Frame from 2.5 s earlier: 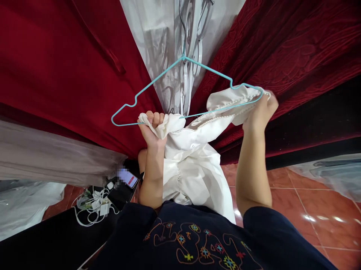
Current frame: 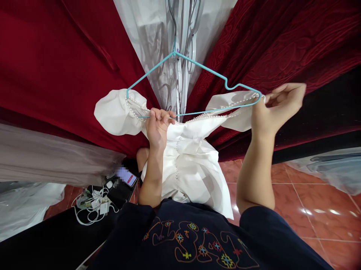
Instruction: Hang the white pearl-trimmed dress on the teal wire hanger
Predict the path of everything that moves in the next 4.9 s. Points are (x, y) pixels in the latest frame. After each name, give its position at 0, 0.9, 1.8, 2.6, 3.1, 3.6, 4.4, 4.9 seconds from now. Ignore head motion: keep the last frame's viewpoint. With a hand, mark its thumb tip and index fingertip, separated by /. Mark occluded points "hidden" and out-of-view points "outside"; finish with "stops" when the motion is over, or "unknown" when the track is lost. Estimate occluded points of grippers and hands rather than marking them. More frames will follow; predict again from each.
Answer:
white pearl-trimmed dress: (187, 154) (181, 154) (183, 154) (183, 156) (185, 154) (184, 156) (179, 157) (175, 158)
left hand: (151, 104)/(159, 120) (152, 107)/(161, 119) (117, 99)/(124, 95) (129, 111)/(144, 126) (122, 107)/(140, 122) (123, 107)/(139, 123) (123, 122)/(127, 121) (126, 95)/(124, 87)
right hand: (259, 96)/(275, 96) (184, 128)/(181, 123) (203, 109)/(190, 116) (196, 112)/(190, 114) (222, 95)/(229, 78) (267, 88)/(260, 90) (233, 105)/(219, 117) (237, 104)/(221, 115)

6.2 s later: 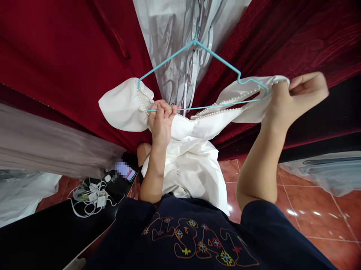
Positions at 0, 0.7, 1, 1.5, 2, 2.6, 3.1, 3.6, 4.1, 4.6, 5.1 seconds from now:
white pearl-trimmed dress: (187, 146) (187, 149) (186, 147) (187, 150) (184, 149) (191, 149) (195, 149) (192, 147) (192, 151) (187, 155) (187, 153)
left hand: (161, 102)/(165, 110) (163, 100)/(166, 109) (169, 109)/(174, 108) (144, 101)/(143, 88) (123, 109)/(134, 108) (135, 103)/(148, 115) (137, 104)/(149, 115) (135, 104)/(146, 115) (139, 101)/(150, 113) (117, 115)/(111, 113) (147, 89)/(151, 74)
right hand: (283, 88)/(292, 92) (205, 117)/(192, 114) (218, 101)/(208, 107) (230, 103)/(211, 112) (224, 103)/(205, 113) (244, 107)/(230, 114) (269, 79)/(268, 65) (265, 74)/(268, 58) (247, 108)/(238, 104) (241, 109)/(231, 111) (241, 112)/(230, 112)

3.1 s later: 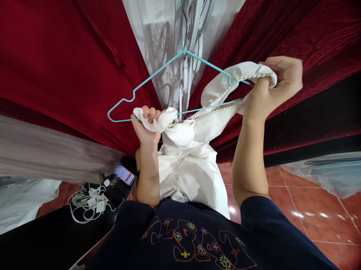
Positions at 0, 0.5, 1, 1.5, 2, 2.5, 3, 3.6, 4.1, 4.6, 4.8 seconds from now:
white pearl-trimmed dress: (189, 154) (187, 151) (186, 156) (181, 160) (180, 159) (181, 159) (185, 156) (184, 153) (183, 153) (180, 158) (178, 157)
left hand: (131, 110)/(143, 121) (129, 110)/(140, 121) (133, 108)/(144, 119) (112, 122)/(106, 120) (138, 97)/(140, 84) (148, 111)/(162, 113) (146, 107)/(153, 121) (141, 107)/(150, 122) (144, 108)/(152, 122) (168, 123)/(174, 127) (153, 116)/(143, 106)
right hand: (259, 84)/(257, 70) (256, 78)/(257, 63) (238, 112)/(229, 109) (232, 114)/(223, 116) (232, 117)/(223, 117) (232, 117)/(223, 115) (245, 111)/(258, 107) (246, 101)/(248, 88) (197, 118)/(198, 111) (180, 113)/(179, 114) (179, 113)/(179, 113)

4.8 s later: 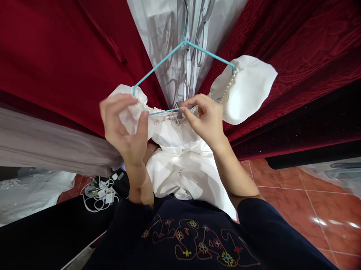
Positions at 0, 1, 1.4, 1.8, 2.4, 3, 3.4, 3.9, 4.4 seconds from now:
white pearl-trimmed dress: (180, 154) (184, 157) (186, 154) (188, 153) (185, 159) (188, 158) (189, 156) (191, 153) (187, 151)
teal wire hanger: (184, 78) (181, 79) (179, 80) (186, 79) (186, 79) (190, 79) (192, 78) (184, 78) (182, 78)
left hand: (153, 112)/(142, 102) (140, 115)/(141, 113) (141, 117)/(139, 118) (142, 118)/(141, 116) (115, 113)/(111, 107) (142, 94)/(129, 71) (168, 103)/(182, 107) (155, 104)/(168, 113) (157, 108)/(171, 116)
right hand: (182, 109)/(181, 109) (185, 106)/(183, 103) (238, 76)/(231, 65) (286, 88)/(287, 77) (211, 115)/(207, 99) (214, 114)/(209, 104) (213, 114)/(210, 103) (273, 97)/(283, 102) (214, 84)/(229, 87)

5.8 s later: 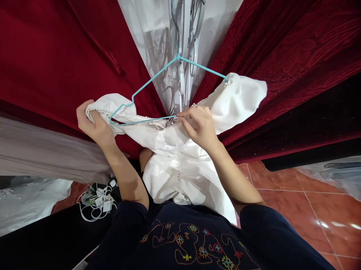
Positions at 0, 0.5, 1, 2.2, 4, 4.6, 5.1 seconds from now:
teal wire hanger: (177, 89) (175, 89) (175, 91) (187, 90) (178, 87) (178, 88) (174, 88)
left hand: (94, 110)/(98, 104) (124, 121)/(147, 124) (122, 127)/(146, 129) (108, 112)/(105, 102) (147, 107)/(156, 116) (151, 123)/(156, 123) (121, 110)/(126, 95)
right hand: (181, 119)/(178, 119) (181, 122)/(175, 119) (238, 88)/(233, 75) (234, 105)/(226, 110) (204, 112)/(203, 111) (180, 117)/(178, 116) (181, 115)/(180, 118)

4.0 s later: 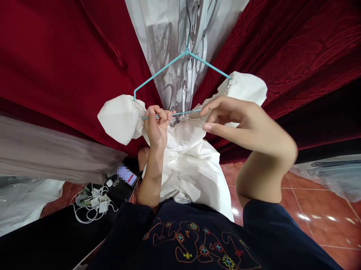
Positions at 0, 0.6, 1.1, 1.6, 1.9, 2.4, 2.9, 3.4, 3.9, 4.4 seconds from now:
teal wire hanger: (185, 84) (184, 86) (180, 85) (180, 84) (180, 84) (181, 83) (186, 86) (193, 86) stops
left hand: (151, 105)/(159, 114) (156, 121)/(161, 122) (123, 107)/(129, 91) (119, 123)/(118, 120) (161, 122)/(164, 119) (159, 117)/(169, 113) (163, 118)/(175, 116) (165, 119)/(176, 115) (166, 120)/(177, 114) (120, 128)/(118, 124)
right hand: (212, 111)/(209, 110) (185, 115)/(182, 115) (186, 114)/(184, 116) (181, 113)/(183, 116) (181, 113)/(184, 116) (222, 98)/(228, 85) (269, 76)/(281, 62) (266, 98)/(270, 100) (203, 122)/(199, 116) (203, 117)/(198, 117)

